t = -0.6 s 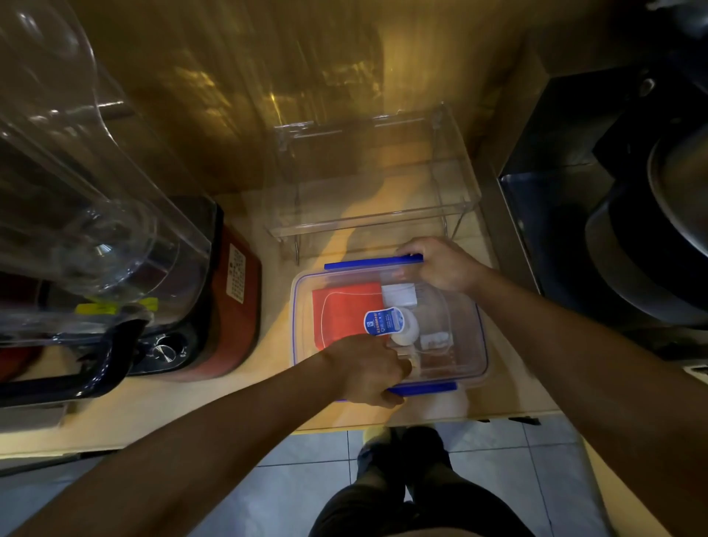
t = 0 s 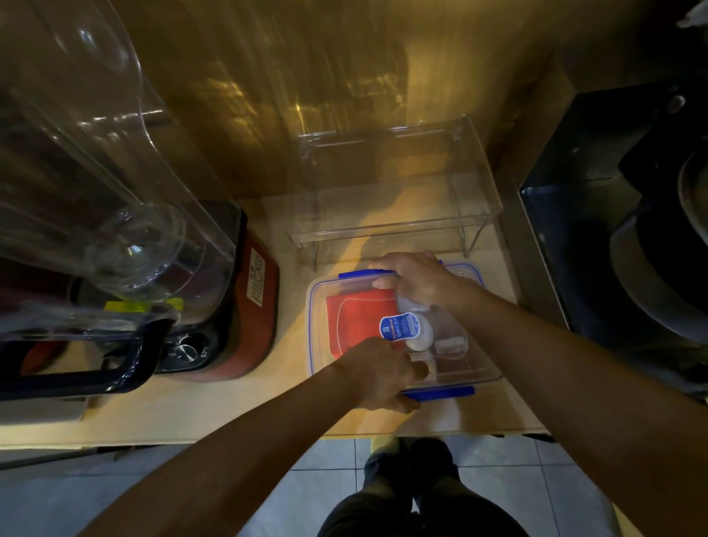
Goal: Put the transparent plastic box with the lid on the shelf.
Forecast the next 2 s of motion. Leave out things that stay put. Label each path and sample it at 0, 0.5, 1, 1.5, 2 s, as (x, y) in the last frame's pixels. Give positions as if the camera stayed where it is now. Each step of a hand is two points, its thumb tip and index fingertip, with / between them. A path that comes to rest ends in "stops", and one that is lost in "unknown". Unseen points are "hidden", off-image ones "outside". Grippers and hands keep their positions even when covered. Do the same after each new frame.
transparent plastic box with blue-clipped lid: (403, 331) (404, 332) (405, 330) (401, 165) (369, 128)
left hand: (422, 396)/(422, 364) (357, 351)/(347, 344) (315, 319)/(311, 335) (255, 151)/(269, 160) (283, 114)/(274, 113)
right hand: (373, 277)/(364, 261) (456, 284)/(462, 264) (479, 298)/(478, 314) (526, 113)/(509, 129) (448, 101)/(454, 94)

